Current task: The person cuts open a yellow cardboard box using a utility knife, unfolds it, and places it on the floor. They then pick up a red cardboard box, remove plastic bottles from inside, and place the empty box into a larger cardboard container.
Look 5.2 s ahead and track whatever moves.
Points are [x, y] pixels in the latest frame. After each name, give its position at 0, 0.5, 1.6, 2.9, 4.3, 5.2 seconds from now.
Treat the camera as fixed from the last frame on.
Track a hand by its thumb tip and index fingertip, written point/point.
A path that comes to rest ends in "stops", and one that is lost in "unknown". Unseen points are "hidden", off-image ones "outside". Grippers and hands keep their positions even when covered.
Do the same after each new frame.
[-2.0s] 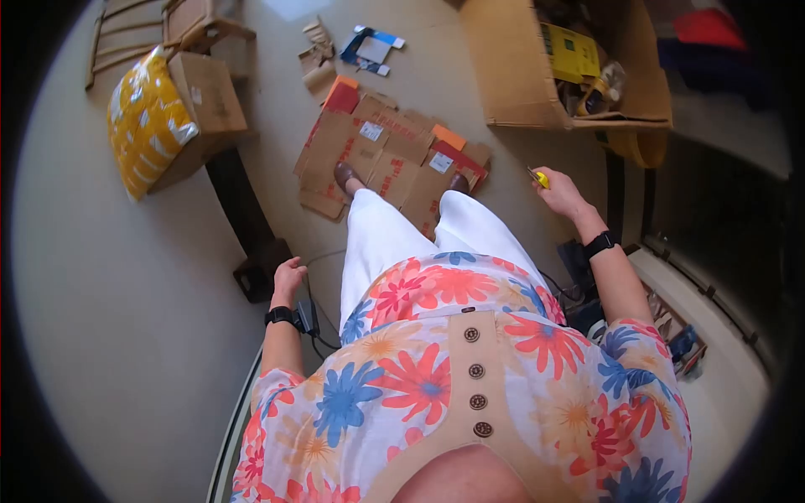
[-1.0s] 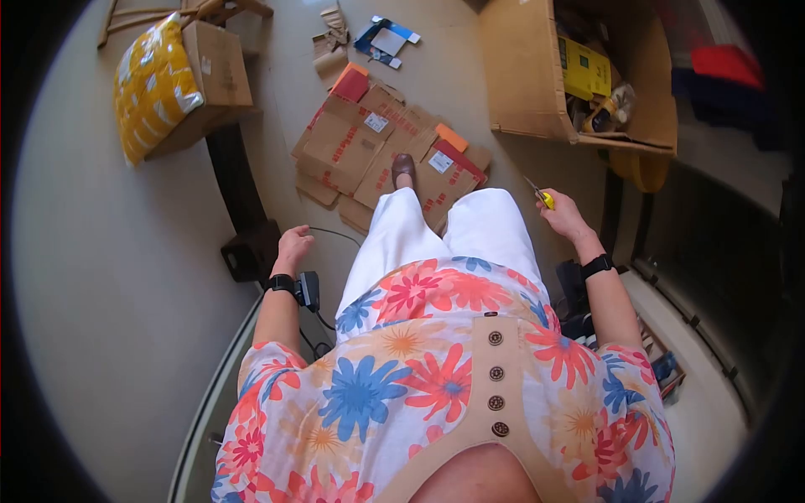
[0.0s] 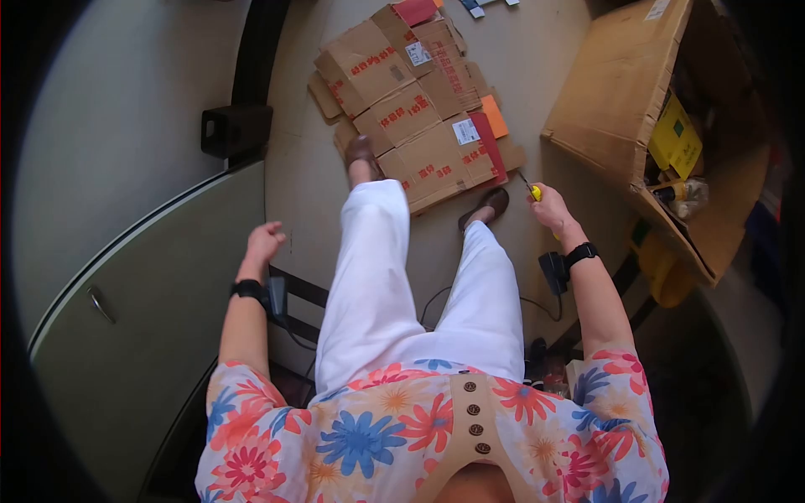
yellow utility knife: [536, 192] [491, 101] [448, 68] [459, 146] [526, 229] [703, 272]
flattened brown carton with red print: [409, 113] [409, 113] [383, 116] [445, 67] stops
left hand: [282, 238]/[279, 223] [344, 142]/[342, 131] [357, 117]/[345, 114] [354, 136]/[355, 136] [401, 114]/[399, 112] [700, 122]/[686, 108]
right hand: [535, 202]/[530, 190] [491, 108]/[487, 95] [444, 73]/[438, 64] [463, 150]/[460, 143] [527, 236]/[525, 222] [705, 262]/[707, 259]

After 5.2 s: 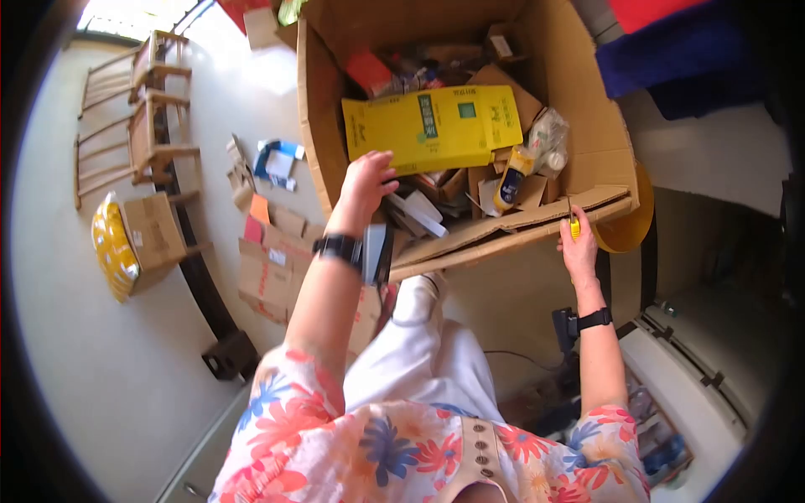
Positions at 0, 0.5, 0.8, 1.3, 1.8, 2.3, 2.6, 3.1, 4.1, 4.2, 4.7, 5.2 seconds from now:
yellow utility knife: [575, 229] [577, 225] [577, 225] [575, 223] [590, 236] [514, 392] [446, 396] [451, 356] [489, 319] [493, 315] [467, 335] [388, 357]
yellow cardboard box: [433, 127] [430, 130] [431, 128] [436, 118] [397, 42] [377, 361] [358, 335] [354, 284] [383, 264] [379, 253] [334, 303] [321, 340]
left hand: [388, 146]/[384, 143] [383, 167]/[385, 174] [380, 156]/[383, 166] [384, 138]/[386, 144] [285, 84]/[285, 85] [255, 360]/[258, 340] [257, 335]/[269, 327] [352, 336]/[321, 286] [366, 294]/[321, 256] [359, 291]/[343, 262] [325, 360]/[318, 334] [308, 392]/[297, 384]
right hand: [563, 222]/[572, 209] [562, 217]/[565, 211] [563, 217]/[564, 212] [562, 215]/[564, 211] [576, 231]/[577, 218] [504, 416]/[494, 378] [455, 409]/[427, 377] [441, 394]/[428, 333] [468, 356]/[461, 294] [469, 354]/[461, 292] [451, 373]/[440, 315] [386, 381]/[375, 345]

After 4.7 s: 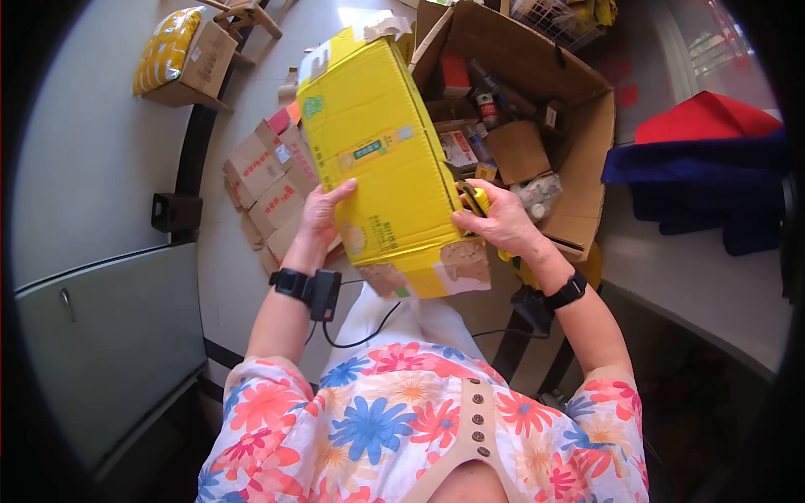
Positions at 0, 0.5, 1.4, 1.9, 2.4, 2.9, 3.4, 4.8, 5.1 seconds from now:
yellow utility knife: [477, 200] [389, 218] [433, 182] [426, 116] [420, 114] [426, 140] [427, 184] [427, 226] [441, 246]
yellow cardboard box: [384, 157] [330, 192] [405, 169] [403, 169] [398, 166] [398, 162] [400, 171] [409, 188] [403, 231]
left hand: [354, 184]/[355, 170] [282, 232]/[275, 222] [381, 120]/[389, 96] [385, 130]/[386, 102] [385, 121]/[388, 70] [377, 113]/[378, 74] [370, 121]/[371, 91] [343, 216]/[341, 203] [352, 265]/[359, 249]
right hand: [456, 217]/[463, 185] [375, 236]/[382, 207] [417, 192]/[432, 175] [410, 121]/[420, 111] [403, 120]/[411, 112] [407, 144]/[416, 135] [409, 188]/[420, 179] [428, 241]/[425, 210] [451, 256]/[439, 229]

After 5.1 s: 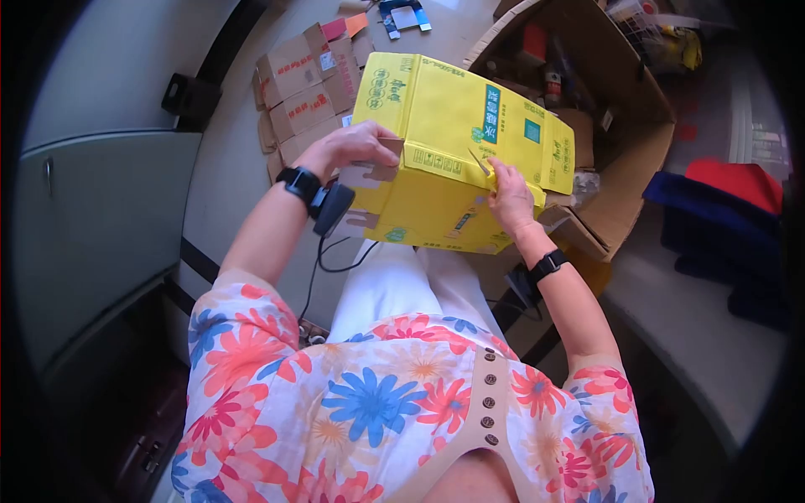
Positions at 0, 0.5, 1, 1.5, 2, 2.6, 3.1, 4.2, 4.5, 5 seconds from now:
yellow utility knife: [491, 180] [426, 205] [335, 191] [316, 151] [321, 160] [321, 159] [309, 161] [299, 152] [310, 132] [326, 140]
yellow cardboard box: [459, 148] [367, 187] [271, 170] [274, 161] [291, 166] [291, 161] [286, 163] [287, 159] [289, 157] [296, 155]
left hand: [394, 164]/[404, 153] [316, 261]/[323, 238] [268, 201]/[270, 194] [277, 179]/[276, 177] [297, 189]/[300, 179] [309, 178]/[311, 167] [301, 180]/[305, 166] stops
right hand: [497, 195]/[494, 162] [430, 216]/[420, 189] [335, 200]/[330, 182] [309, 163]/[314, 153] [315, 171]/[319, 160] [313, 173]/[321, 160] [308, 173]/[307, 157] [302, 167]/[298, 143] [307, 151]/[304, 130] [310, 157]/[315, 152]

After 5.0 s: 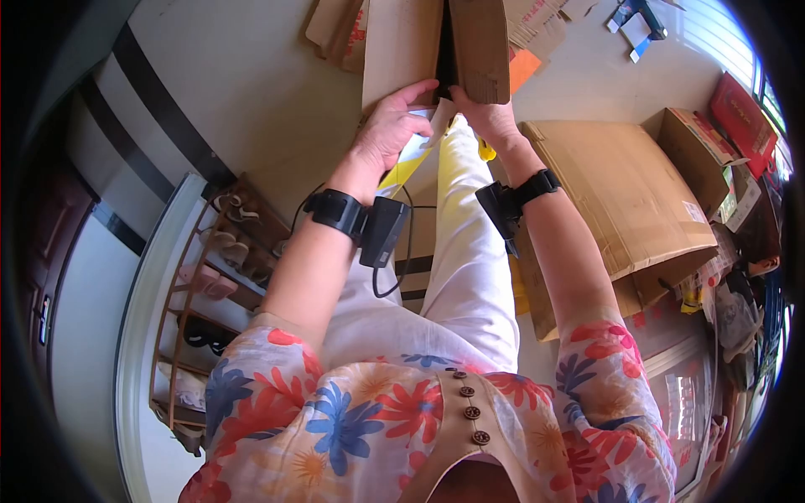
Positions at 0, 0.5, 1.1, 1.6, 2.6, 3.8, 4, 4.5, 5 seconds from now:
yellow utility knife: [501, 99] [496, 120] [470, 151] hidden hidden [506, 98] [505, 97] [524, 108] [551, 127]
yellow cardboard box: [436, 63] [429, 68] [420, 68] [418, 74] [392, 72] [366, 76] [366, 74] [395, 67] [444, 68]
left hand: [432, 131]/[441, 87] [391, 125]/[409, 96] [409, 123]/[431, 88] [403, 135]/[423, 101] [406, 111]/[403, 109] [324, 89]/[316, 72] [319, 82]/[312, 64] [333, 65]/[330, 40] [350, 68]/[329, 55]
right hand: [454, 88]/[461, 83] [480, 106]/[486, 99] [434, 90]/[449, 81] [445, 98]/[449, 89] [410, 109]/[424, 92] [480, 91]/[494, 89] [477, 87]/[495, 84] [505, 86]/[504, 86] [527, 106]/[532, 100]

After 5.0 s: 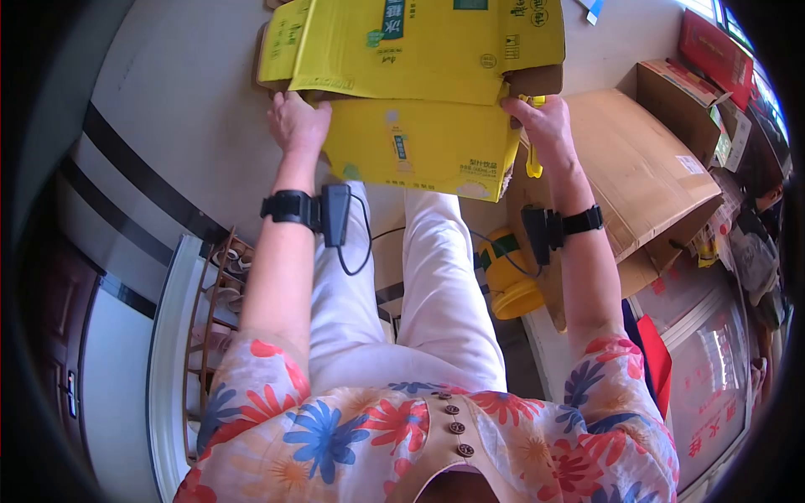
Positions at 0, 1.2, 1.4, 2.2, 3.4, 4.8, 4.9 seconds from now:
yellow utility knife: [535, 118] [504, 89] [497, 88] [480, 106] [476, 153] [527, 153] [546, 140]
yellow cardboard box: [413, 82] [442, 43] [425, 41] [400, 74] [386, 98] [407, 86] [414, 74]
left hand: [320, 102]/[296, 93] [494, 59]/[458, 47] [479, 60]/[449, 47] [415, 103]/[406, 90] [350, 95]/[342, 78] [257, 61]/[249, 55] [238, 49]/[232, 41]
right hand: [506, 102]/[509, 95] [485, 98]/[506, 90] [482, 96]/[502, 88] [460, 113]/[479, 107] [446, 114]/[452, 118] [492, 102]/[499, 92] [517, 76]/[522, 67]

